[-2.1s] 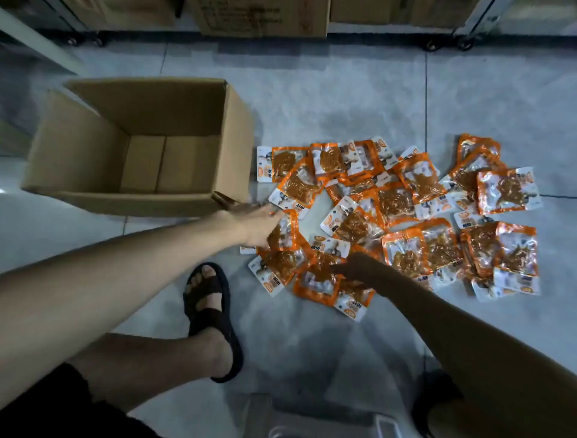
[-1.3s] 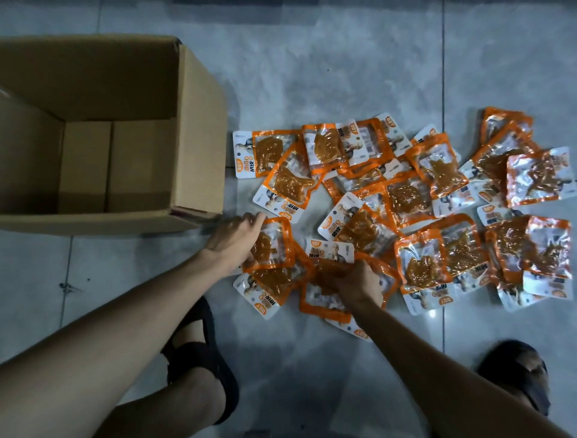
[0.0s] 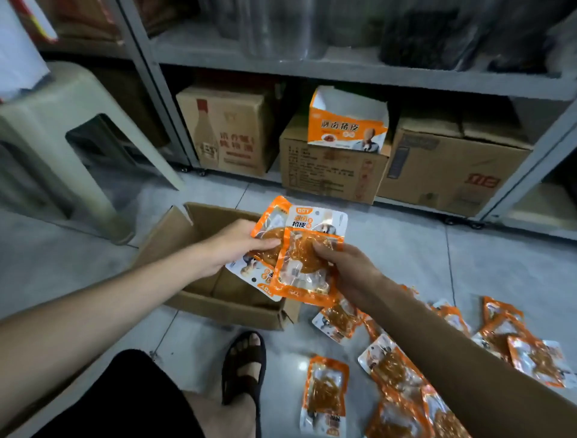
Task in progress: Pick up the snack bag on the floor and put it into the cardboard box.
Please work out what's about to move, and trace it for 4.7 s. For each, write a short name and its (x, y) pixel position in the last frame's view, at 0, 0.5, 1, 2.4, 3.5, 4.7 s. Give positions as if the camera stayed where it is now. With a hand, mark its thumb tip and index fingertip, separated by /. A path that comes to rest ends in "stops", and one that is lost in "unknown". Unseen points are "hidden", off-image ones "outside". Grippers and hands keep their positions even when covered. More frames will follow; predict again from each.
orange snack bag: (263, 248) (211, 247) (226, 265) (238, 292) stops
orange snack bag: (308, 257) (253, 260) (271, 293) (265, 285) stops
bunch of orange snack bags: (325, 396) (325, 396) (325, 396) (325, 396) (328, 393) (407, 386)
orange snack bag: (397, 420) (397, 420) (397, 420) (397, 420) (389, 434) (452, 417)
left hand: (276, 243)/(278, 244) (213, 246)/(214, 243) (225, 263)/(225, 261) (302, 244)/(301, 234) (341, 396)/(308, 363) (403, 378)/(416, 360)
right hand: (310, 249)/(305, 250) (255, 247)/(251, 248) (264, 291)/(260, 289) (339, 260)/(331, 254) (392, 418)/outside (459, 412)/(459, 411)

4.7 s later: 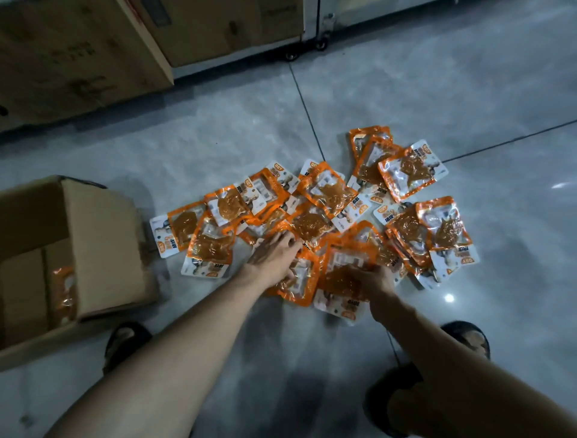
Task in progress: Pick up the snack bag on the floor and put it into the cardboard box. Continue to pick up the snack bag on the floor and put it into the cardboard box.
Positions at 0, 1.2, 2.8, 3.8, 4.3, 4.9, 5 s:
bunch of orange snack bags: (296, 275) (102, 258) (4, 293) (55, 299) outside stops
orange snack bag: (344, 275) (160, 215) (105, 280) (60, 283) stops
left hand: (291, 269)/(299, 242) (97, 244)/(122, 215) (11, 275)/(14, 270) (66, 285)/(69, 281) (20, 255)/(8, 243) (254, 257)/(243, 225) (281, 257)/(272, 219)
right hand: (347, 268)/(349, 266) (175, 199)/(182, 193) (110, 289)/(116, 282) (27, 261)/(31, 260) (29, 221)/(26, 225) (363, 249)/(358, 233) (383, 274)/(375, 242)

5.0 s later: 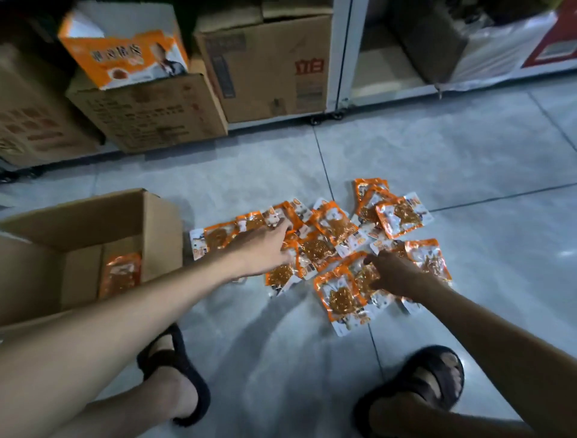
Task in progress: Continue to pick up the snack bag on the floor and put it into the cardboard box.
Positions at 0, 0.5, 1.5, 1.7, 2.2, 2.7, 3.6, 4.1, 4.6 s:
bunch of orange snack bags: (281, 271) (281, 263) (247, 223) (248, 221) (256, 231) (244, 215) (88, 206) (47, 253) (61, 274)
orange snack bag: (341, 300) (335, 295) (322, 266) (314, 263) (308, 265) (288, 236) (126, 207) (61, 209) (150, 272)
left hand: (294, 256)/(290, 231) (289, 256)/(267, 243) (258, 221)/(246, 211) (253, 223)/(245, 210) (260, 224)/(251, 212) (244, 204)/(238, 198) (94, 212)/(93, 184) (46, 256)/(49, 250) (58, 269)/(55, 260)
right hand: (369, 286)/(366, 262) (337, 288)/(354, 265) (323, 255)/(323, 254) (311, 255)/(314, 253) (305, 254)/(310, 251) (281, 236)/(285, 230) (133, 206)/(135, 209) (79, 204)/(67, 199) (147, 277)/(144, 272)

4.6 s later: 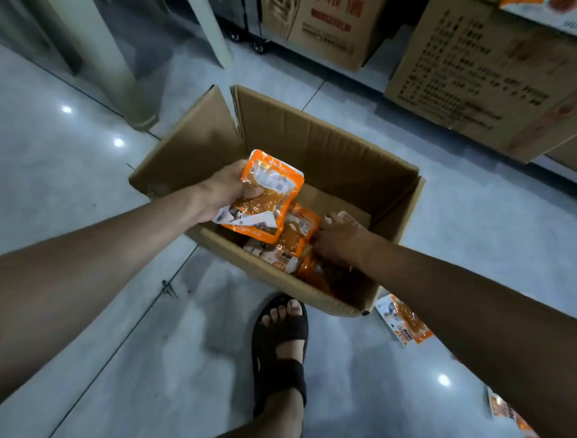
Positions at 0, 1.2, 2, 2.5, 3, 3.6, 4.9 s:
bunch of orange snack bags: (261, 196) (288, 235) stops
orange snack bag: (329, 257) (352, 251) stops
bunch of orange snack bags: (408, 319) (408, 319) (408, 319) (421, 314) (427, 286) (424, 302) outside
orange snack bag: (532, 401) (532, 401) (532, 401) (543, 405) (554, 393) (496, 377) outside
left hand: (265, 191)/(267, 177) (329, 200)/(315, 180) (532, 356)/(511, 302) (428, 334)/(418, 288) (429, 302)/(410, 277) (421, 320)/(407, 259) (552, 295)/(542, 269)
right hand: (324, 261)/(315, 246) (433, 216)/(412, 214) (551, 430)/outside (538, 406)/(537, 417) (562, 399)/(562, 394) (505, 371)/(498, 371) outside

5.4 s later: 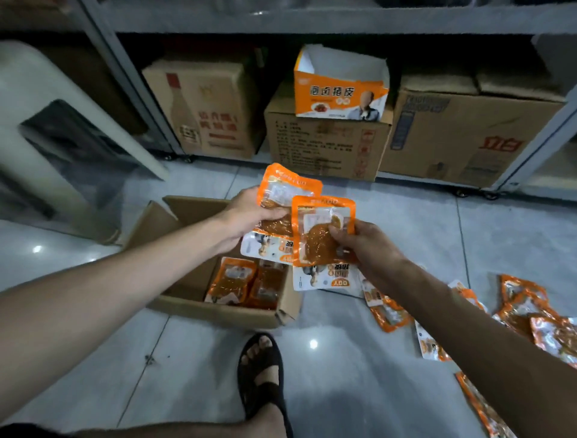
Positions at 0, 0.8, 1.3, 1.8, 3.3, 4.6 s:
bunch of orange snack bags: (279, 212) (200, 257) (209, 258) (221, 277) (227, 279) (227, 279)
orange snack bag: (323, 241) (266, 286) (264, 285) (263, 289) (266, 283) (266, 283)
bunch of orange snack bags: (499, 406) (499, 406) (499, 406) (499, 406) (499, 406) (474, 402)
left hand: (286, 215)/(287, 201) (203, 253)/(205, 245) (210, 252)/(213, 246) (217, 276)/(220, 270) (297, 248)/(293, 237) (469, 341)/(503, 323)
right hand: (329, 231)/(323, 233) (255, 290)/(253, 283) (255, 274)/(250, 275) (253, 277)/(247, 273) (359, 267)/(347, 269) (501, 385)/(513, 376)

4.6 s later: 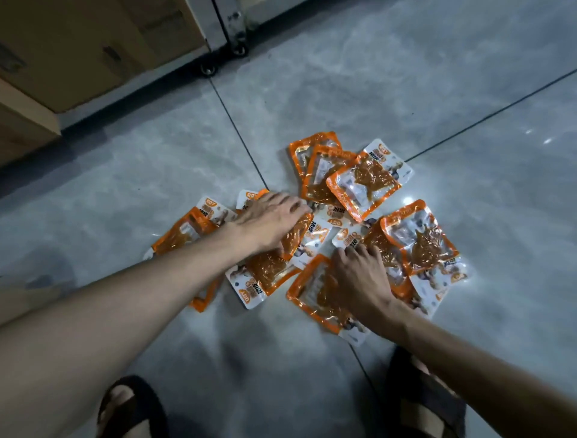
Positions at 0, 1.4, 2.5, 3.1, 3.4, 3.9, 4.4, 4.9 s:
orange snack bag: (293, 230) (317, 248) (256, 237) outside outside outside outside outside
bunch of orange snack bags: (326, 298) (412, 240) (332, 207) outside outside outside outside outside
left hand: (280, 251)/(304, 202) (333, 243)/(320, 227) (264, 221)/(254, 211) outside outside outside outside outside
right hand: (325, 276)/(335, 253) (403, 245)/(436, 213) (309, 203)/(334, 169) outside outside outside outside/(4, 396) outside

